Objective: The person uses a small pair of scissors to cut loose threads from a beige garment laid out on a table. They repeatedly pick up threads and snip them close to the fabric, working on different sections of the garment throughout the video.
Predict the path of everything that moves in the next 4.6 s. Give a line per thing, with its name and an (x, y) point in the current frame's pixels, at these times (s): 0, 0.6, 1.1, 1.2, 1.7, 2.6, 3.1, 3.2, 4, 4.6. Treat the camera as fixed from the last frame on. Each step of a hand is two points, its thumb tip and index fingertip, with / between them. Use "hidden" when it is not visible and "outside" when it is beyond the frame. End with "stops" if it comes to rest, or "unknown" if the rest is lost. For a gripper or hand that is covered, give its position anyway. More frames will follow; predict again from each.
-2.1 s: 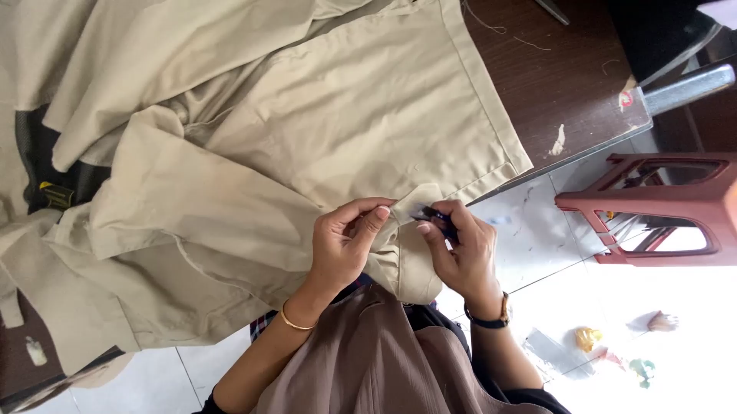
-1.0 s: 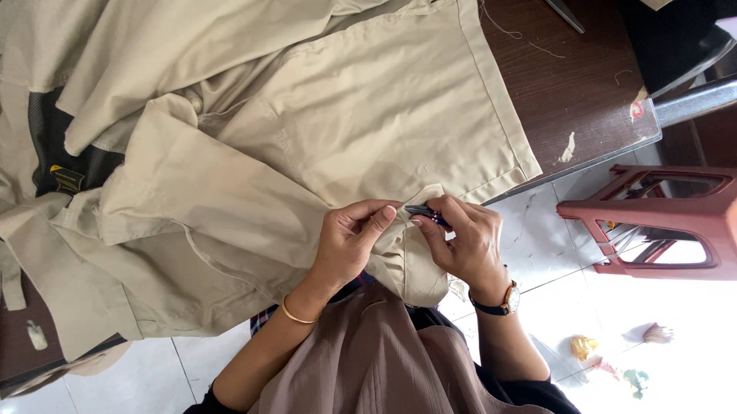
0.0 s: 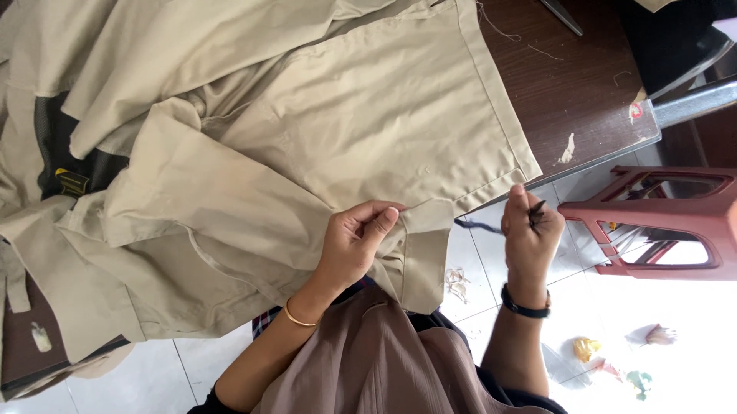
small dark thread snips: (534, 213) (483, 219) (482, 239) (460, 248) (465, 202) (485, 278) (437, 254) (434, 252) (482, 270) (423, 248)
beige garment: (256, 185) (268, 188) (260, 183) (255, 182) (252, 179) (241, 179) (244, 181) (246, 176) (238, 180) (237, 178)
left hand: (393, 213)/(404, 213) (423, 219)/(426, 213) (397, 180)/(398, 171) (401, 181)/(400, 165) (421, 321)/(371, 324) (399, 203)/(393, 191) (391, 241)/(393, 219) (389, 226)/(400, 201) (389, 241)/(378, 252) (379, 244)/(375, 221)
right hand: (523, 187)/(503, 223) (436, 214)/(447, 202) (459, 238)/(461, 253) (433, 256)/(445, 275) (438, 198)/(430, 206) (470, 294)/(476, 295) (413, 232)/(409, 231) (417, 230)/(417, 238) (442, 250)/(447, 247) (395, 230)/(392, 225)

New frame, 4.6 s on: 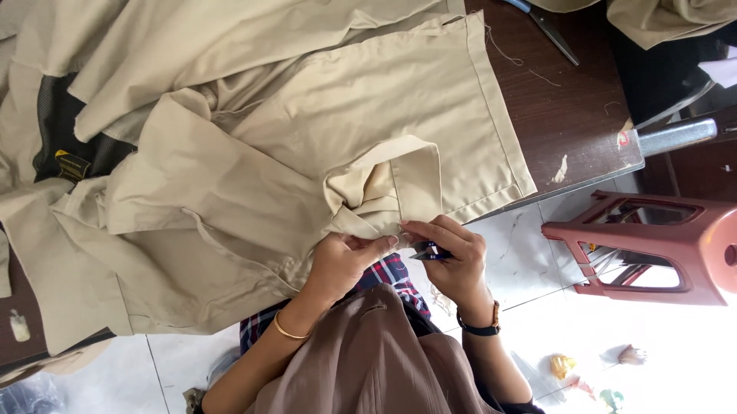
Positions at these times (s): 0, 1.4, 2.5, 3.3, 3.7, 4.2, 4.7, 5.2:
small dark thread snips: (431, 253) (475, 260) (434, 237) (403, 243) (409, 256) (433, 267) (461, 240) (429, 233)
left hand: (384, 248)/(380, 224) (402, 241)/(399, 237) (381, 232)/(404, 232) (374, 230)/(380, 224) (372, 232)/(380, 225) (363, 223)/(379, 227) (410, 244)/(405, 255) (398, 215)/(384, 226)
right hand: (405, 234)/(402, 229) (439, 252)/(443, 244) (407, 231)/(406, 234) (392, 243)/(394, 250) (393, 257)/(397, 263) (406, 260)/(405, 266) (438, 239)/(440, 249) (414, 236)/(425, 226)

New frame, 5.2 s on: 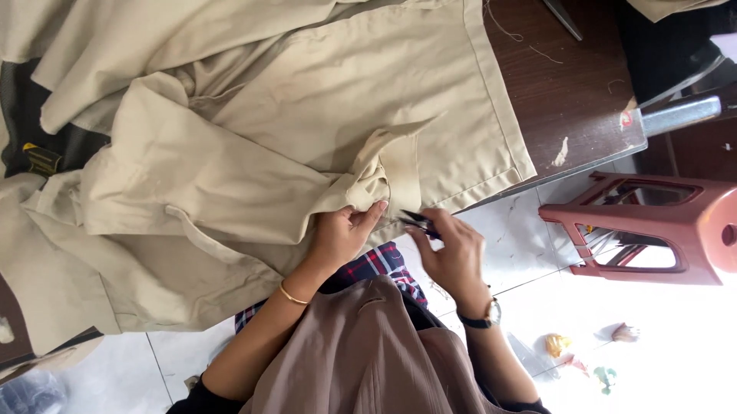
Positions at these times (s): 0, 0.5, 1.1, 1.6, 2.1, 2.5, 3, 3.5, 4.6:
small dark thread snips: (421, 223) (405, 223) (403, 222) (403, 221) (409, 229) (404, 243) (416, 233) (422, 228) (419, 225)
left hand: (389, 205)/(375, 217) (378, 214)/(369, 212) (384, 205)/(375, 198) (383, 205)/(373, 198) (383, 212)/(372, 215) (378, 200)/(384, 210) (398, 204)/(396, 211) (404, 208)/(401, 202) (403, 205)/(404, 204)
right hand: (406, 227)/(417, 216) (395, 227)/(406, 222) (392, 226)/(402, 218) (391, 223)/(401, 221) (383, 231)/(391, 207) (395, 241)/(384, 240) (408, 234)/(417, 233) (411, 226)/(423, 223) (409, 224)/(416, 223)

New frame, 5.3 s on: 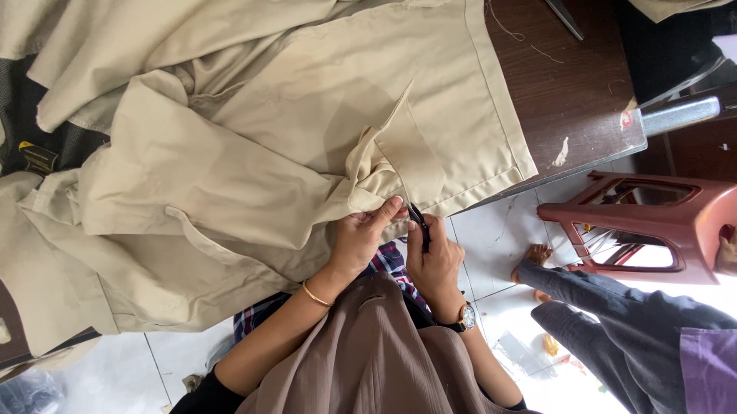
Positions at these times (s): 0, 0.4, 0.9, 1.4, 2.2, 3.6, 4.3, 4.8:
small dark thread snips: (421, 225) (427, 226) (423, 231) (442, 228) (431, 194) (353, 173) (345, 172) (388, 196)
left hand: (403, 202)/(405, 202) (403, 202)/(405, 201) (396, 204)/(399, 206) (393, 202)/(396, 201) (378, 189)/(371, 180) (329, 176)/(332, 170) (328, 174)/(333, 169) (362, 189)/(361, 185)
right hand: (412, 226)/(417, 224) (418, 225)/(422, 223) (396, 213)/(404, 192) (419, 208)/(430, 197) (406, 188)/(424, 168) (356, 182)/(366, 165) (350, 179)/(356, 157) (376, 204)/(384, 193)

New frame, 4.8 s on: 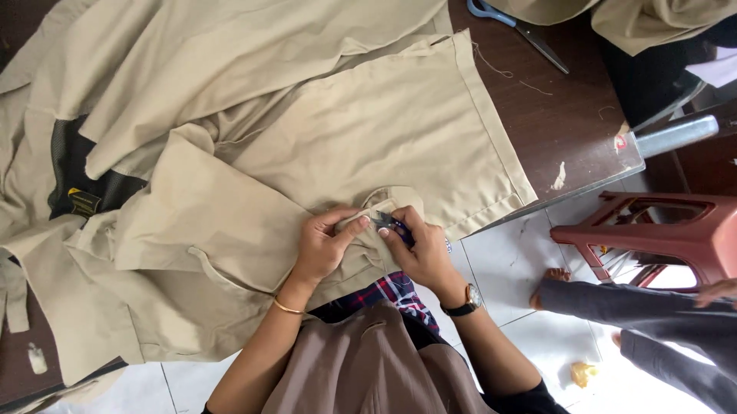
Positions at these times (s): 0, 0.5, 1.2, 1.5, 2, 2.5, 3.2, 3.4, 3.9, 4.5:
small dark thread snips: (394, 225) (386, 223) (385, 219) (386, 218) (383, 218) (384, 218) (377, 216) (375, 217) (374, 217) (387, 217)
left hand: (368, 220)/(368, 217) (362, 222)/(362, 217) (361, 216)/(362, 210) (363, 216)/(363, 211) (361, 215)/(362, 209) (360, 219)/(360, 214) (351, 219)/(351, 211) (347, 220)/(347, 212) (352, 219)/(351, 214) (359, 222)/(357, 220)
right hand: (383, 233)/(390, 223) (375, 226)/(383, 219) (375, 224)/(382, 218) (375, 222)/(383, 215) (374, 224)/(382, 215) (373, 223)/(380, 215) (379, 224)/(385, 212) (382, 224)/(385, 214) (373, 227)/(379, 212) (377, 224)/(379, 215)

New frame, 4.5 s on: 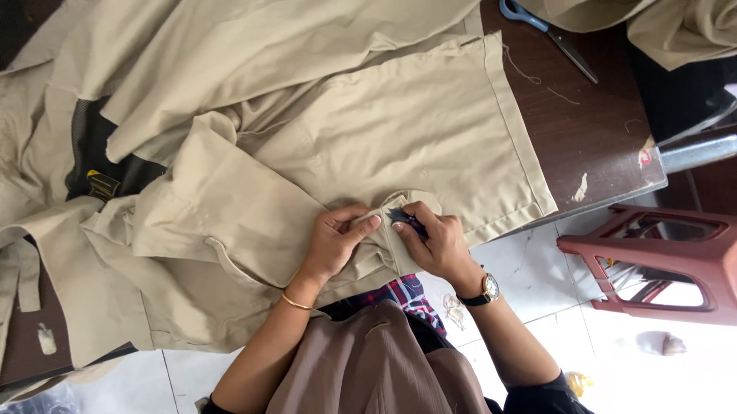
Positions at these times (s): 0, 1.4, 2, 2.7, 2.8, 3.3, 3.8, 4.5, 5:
small dark thread snips: (408, 220) (415, 218) (413, 216) (412, 215) (412, 215) (408, 214) (411, 216) (413, 218) (453, 256)
right hand: (398, 226)/(400, 217) (403, 226)/(410, 215) (405, 224)/(413, 214) (406, 222)/(410, 213) (406, 222)/(407, 212) (404, 219)/(403, 209) (404, 220)/(403, 213) (401, 219)/(382, 212) (430, 264)/(445, 254)

